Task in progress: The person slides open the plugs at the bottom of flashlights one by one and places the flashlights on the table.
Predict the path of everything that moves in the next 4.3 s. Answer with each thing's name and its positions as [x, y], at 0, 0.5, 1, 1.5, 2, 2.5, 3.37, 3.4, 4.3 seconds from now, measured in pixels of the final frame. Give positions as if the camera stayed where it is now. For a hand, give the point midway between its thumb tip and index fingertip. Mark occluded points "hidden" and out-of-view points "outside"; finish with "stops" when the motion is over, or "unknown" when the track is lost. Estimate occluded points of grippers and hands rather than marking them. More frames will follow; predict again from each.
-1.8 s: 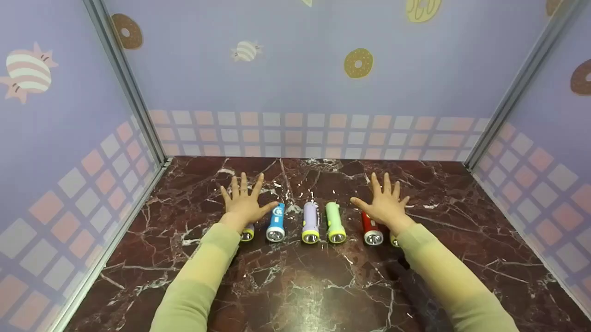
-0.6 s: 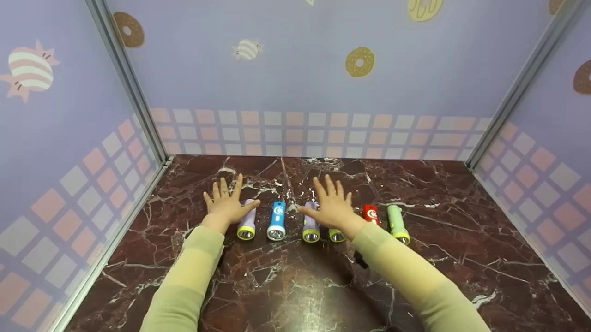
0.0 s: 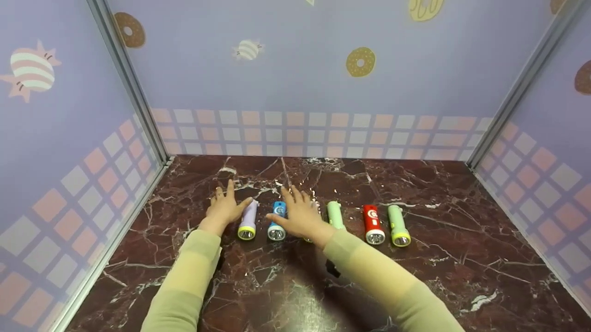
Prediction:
purple flashlight with yellow rim: [248, 219] [248, 219] [248, 219] [247, 219] [247, 219] [244, 217] [264, 207] [265, 206] [297, 213]
left hand: [237, 185] [235, 188] [238, 193] [244, 200] [246, 206] [243, 202] [260, 188] [261, 187] [293, 193]
right hand: [272, 196] [255, 201] [247, 210] [245, 219] [243, 226] [242, 220] [264, 202] [265, 201] [299, 208]

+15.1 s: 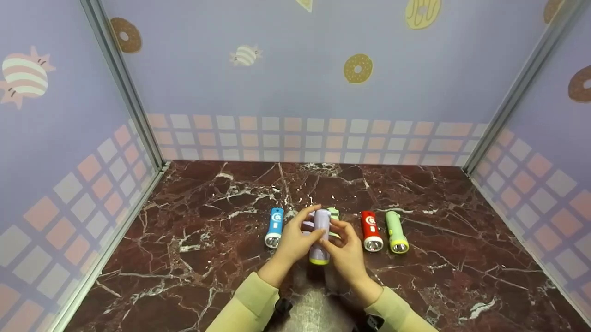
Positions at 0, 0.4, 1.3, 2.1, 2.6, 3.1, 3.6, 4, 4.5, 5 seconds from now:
purple flashlight with yellow rim: [320, 236] [318, 235] [310, 229] [308, 229] [295, 226] [279, 221] [265, 217] [255, 215] [245, 216] [240, 221]
left hand: [320, 214] [317, 212] [307, 207] [303, 208] [290, 204] [274, 199] [261, 195] [251, 194] [243, 195] [237, 201]
right hand: [321, 226] [320, 224] [313, 229] [310, 229] [297, 225] [281, 219] [267, 213] [256, 212] [247, 216] [242, 228]

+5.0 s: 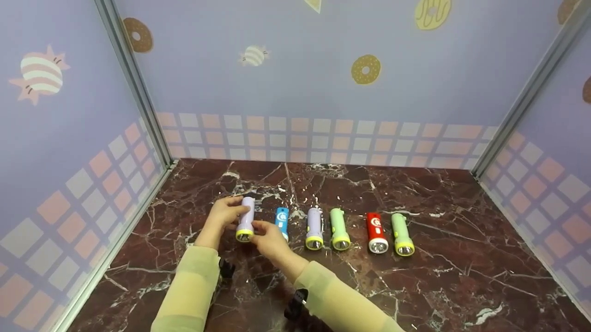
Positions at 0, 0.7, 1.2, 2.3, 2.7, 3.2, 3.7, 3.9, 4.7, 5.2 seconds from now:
left hand: [243, 200] [243, 208] [243, 211] [242, 211] [241, 211] [239, 202] [262, 190] [272, 197] [276, 207] [275, 209]
right hand: [248, 226] [247, 234] [246, 236] [246, 232] [250, 228] [268, 214] [279, 214] [280, 216] [281, 221] [279, 222]

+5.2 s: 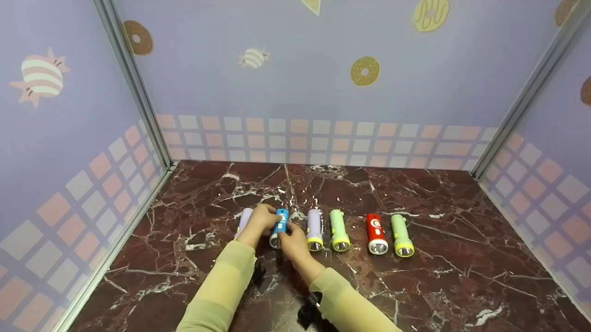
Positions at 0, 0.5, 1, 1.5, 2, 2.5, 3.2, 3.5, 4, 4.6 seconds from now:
blue flashlight with white rim: [279, 228] [278, 224] [280, 218] [289, 216] [303, 225] [314, 229] [316, 231] stops
left hand: [275, 211] [274, 206] [276, 198] [284, 196] [299, 205] [311, 208] [313, 210] stops
right hand: [279, 223] [279, 221] [282, 216] [292, 211] [306, 215] [317, 219] [319, 222] stops

